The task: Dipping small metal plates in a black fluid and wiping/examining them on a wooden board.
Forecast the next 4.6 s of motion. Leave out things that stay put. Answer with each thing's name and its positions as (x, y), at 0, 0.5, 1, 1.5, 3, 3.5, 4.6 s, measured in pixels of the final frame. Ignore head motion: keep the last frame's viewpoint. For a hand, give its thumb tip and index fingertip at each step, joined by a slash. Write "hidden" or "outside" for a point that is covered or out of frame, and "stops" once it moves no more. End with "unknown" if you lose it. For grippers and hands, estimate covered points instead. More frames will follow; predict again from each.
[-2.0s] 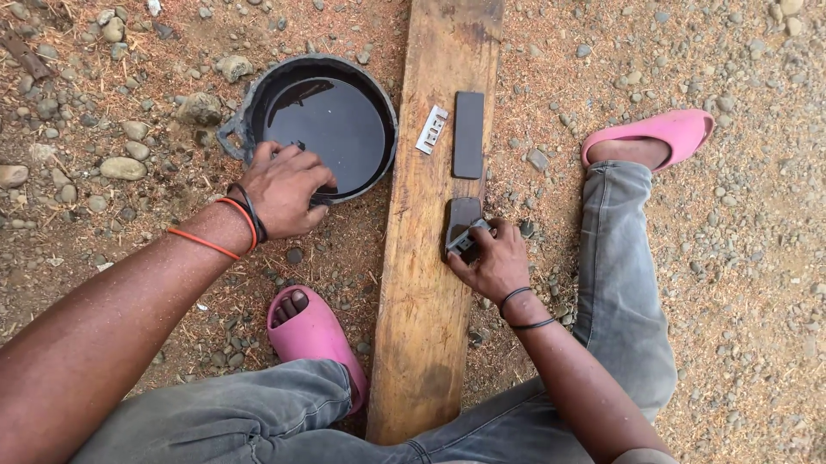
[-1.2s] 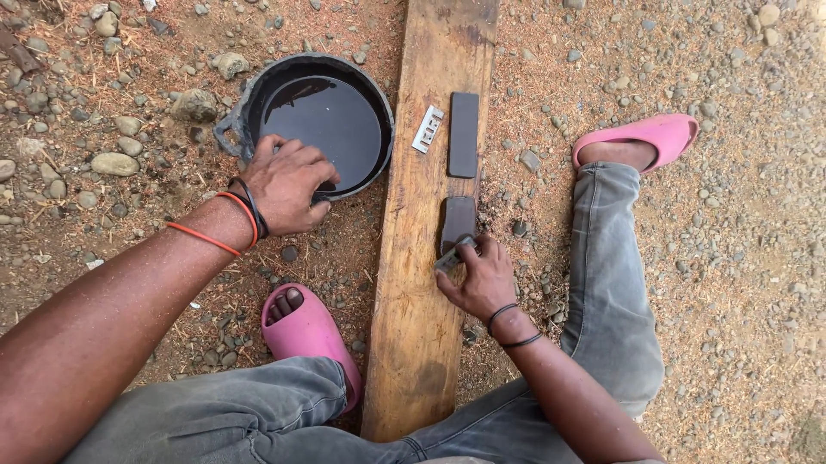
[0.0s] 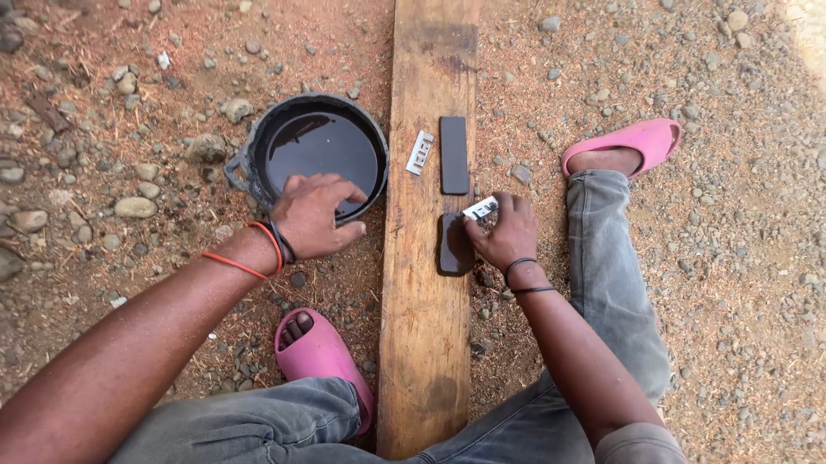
slotted metal planer blade: (480, 209) (509, 303) (528, 365) (530, 369) (531, 383) stops
left hand: (360, 231)/(357, 202) (506, 295)/(533, 304) (512, 346)/(531, 341) (512, 357)/(537, 348) (512, 374)/(538, 367) stops
right hand: (467, 224)/(494, 199) (470, 365)/(580, 276) outside/(609, 313) (522, 446)/(586, 311) (550, 431)/(584, 342) (565, 418)/(580, 344) (596, 409)/(579, 342)

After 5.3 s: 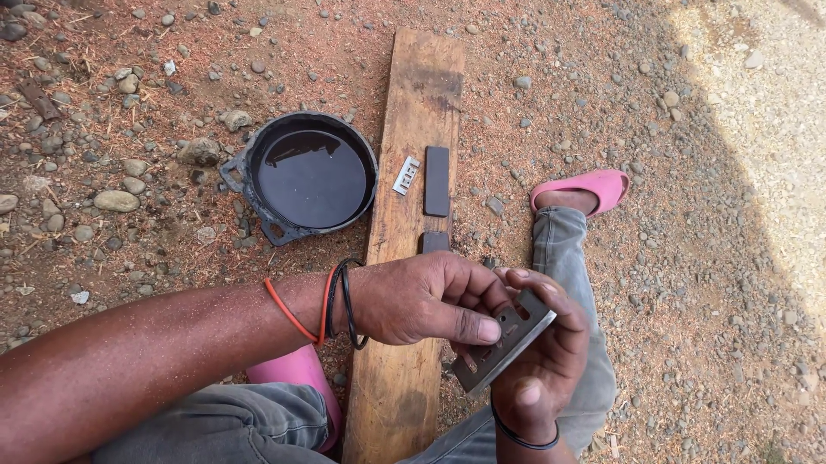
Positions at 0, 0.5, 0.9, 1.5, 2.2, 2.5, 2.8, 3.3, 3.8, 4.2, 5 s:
slotted metal planer blade: (505, 342) (502, 339) (501, 339) (487, 313) (323, 196) (321, 191) (374, 187) (413, 278) (423, 260) (430, 240) (436, 231)
left hand: (490, 334)/(509, 333) (487, 329)/(506, 327) (486, 331)/(506, 329) (473, 303)/(493, 307) (138, 165)/(128, 169) (136, 190)/(119, 190) (140, 206)/(129, 196) (161, 197)/(145, 181) (154, 204)/(134, 189) stops
right hand: (531, 390)/(541, 299) (487, 399)/(543, 283) (491, 402)/(543, 285) (437, 364)/(516, 254) (320, 218)/(332, 169) (317, 206)/(333, 169) (362, 207)/(392, 170) (402, 295)/(423, 261) (412, 277)/(438, 244) (419, 253)/(449, 230) (423, 248)/(453, 227)

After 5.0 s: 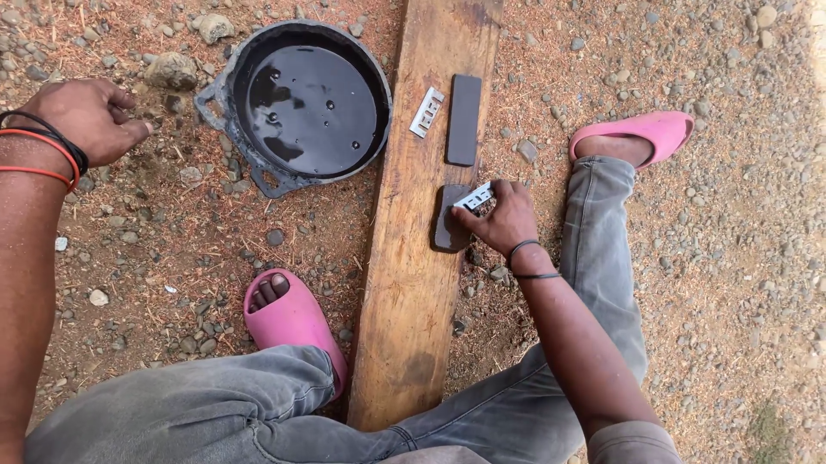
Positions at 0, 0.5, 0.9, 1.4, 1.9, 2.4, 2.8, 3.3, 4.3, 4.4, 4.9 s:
slotted metal planer blade: (474, 198) (444, 248) (476, 196) (445, 244) (469, 212) (452, 248) (466, 221) (444, 259) (475, 239) (471, 234) (459, 219)
left hand: (145, 135)/(116, 104) (143, 133)/(120, 104) (147, 134)/(120, 105) (150, 135)/(127, 108) (152, 135)/(129, 107) (153, 136)/(129, 109) (149, 140)/(125, 113) (154, 141)/(127, 112) (154, 140)/(134, 112) (157, 141)/(133, 111) (215, 109)/(193, 84)
right hand: (456, 218)/(495, 194) (428, 267)/(459, 226) (456, 212)/(495, 188) (430, 265)/(465, 225) (454, 226)/(492, 202) (437, 268)/(468, 230) (451, 238)/(486, 209) (429, 277)/(461, 239) (468, 209)/(492, 254) (465, 202)/(490, 253) (472, 224)/(477, 195)

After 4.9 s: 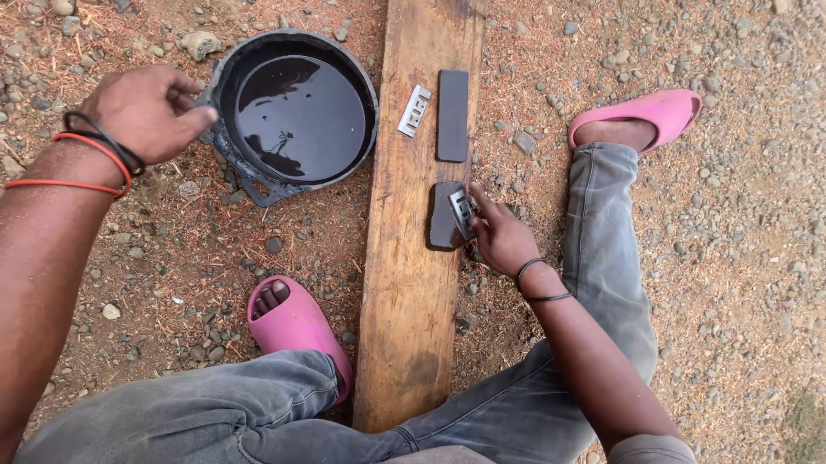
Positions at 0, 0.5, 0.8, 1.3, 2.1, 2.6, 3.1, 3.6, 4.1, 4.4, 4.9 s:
slotted metal planer blade: (461, 213) (461, 199) (459, 229) (457, 187) (458, 195) (455, 235) (458, 217) (462, 224) (460, 250) (459, 240) (460, 231)
left hand: (210, 119)/(189, 96) (264, 137)/(245, 110) (241, 149)/(223, 124) (208, 154)/(192, 130) (195, 154)/(173, 125) (157, 157)/(130, 132) (162, 162)/(139, 133) (167, 156)/(144, 131) (169, 155)/(142, 127) stops
right hand: (474, 217)/(478, 187) (465, 220)/(465, 185) (460, 246)/(464, 209) (461, 209)/(463, 173) (461, 212)/(466, 178) (457, 253)/(460, 218) (461, 244)/(465, 210) (466, 240)/(470, 203) (463, 271)/(463, 236) (462, 254)/(463, 221) (463, 256)/(460, 222)

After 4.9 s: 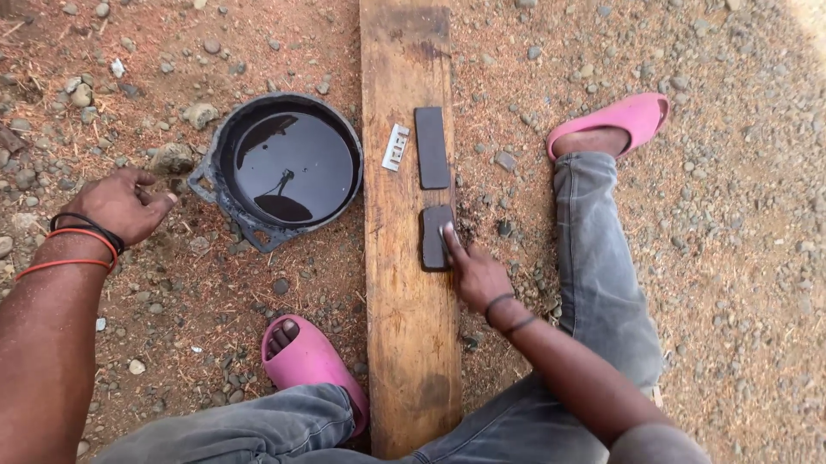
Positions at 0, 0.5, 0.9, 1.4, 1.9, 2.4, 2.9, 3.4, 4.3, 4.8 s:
slotted metal planer blade: (447, 240) (446, 224) (447, 225) (465, 237) (458, 315) (444, 314) (429, 277) (433, 240) (436, 245) (470, 188)
left hand: (173, 203)/(144, 183) (177, 201)/(150, 178) (191, 186)/(165, 165) (434, 242)/(418, 197) (443, 325)/(445, 313) (424, 316)/(440, 297) (362, 262)/(374, 198) (364, 265)/(374, 197) (363, 260)/(372, 192) (377, 237)/(376, 194)
right hand: (452, 263)/(445, 231) (448, 239)/(447, 207) (452, 241)/(450, 209) (464, 254)/(466, 239) (477, 346)/(452, 301) (454, 338)/(445, 302) (420, 300)/(435, 269) (422, 262)/(442, 233) (426, 266)/(444, 235) (452, 210)/(486, 182)

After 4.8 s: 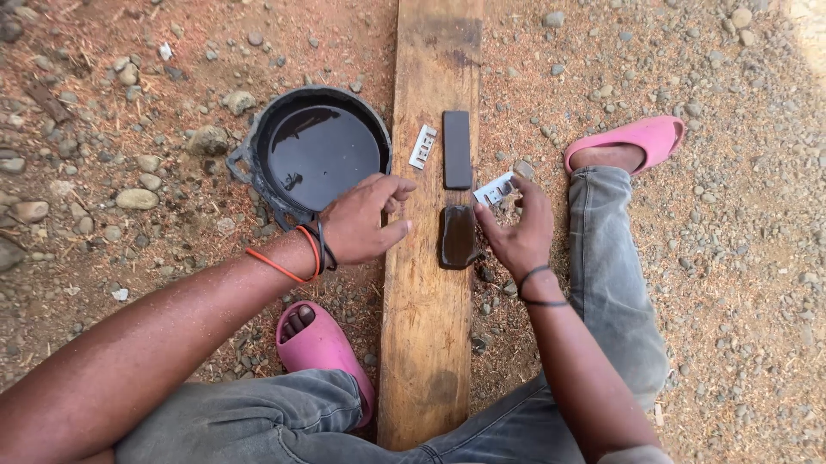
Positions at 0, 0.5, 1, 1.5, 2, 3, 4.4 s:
slotted metal planer blade: (496, 189) (523, 307) (524, 323) (526, 327) (525, 328) (525, 336) (520, 340)
left hand: (408, 227)/(409, 187) (497, 309)/(520, 316) (502, 323)/(519, 323) (502, 334)/(521, 334) (501, 334)/(521, 331) (501, 340)/(517, 341) (496, 344)/(510, 343)
right hand: (477, 209)/(511, 185) (469, 360)/(581, 264) (531, 405)/(576, 264) (526, 397)/(567, 268) (523, 400)/(570, 271) (534, 386)/(566, 281) (570, 346)/(560, 287)

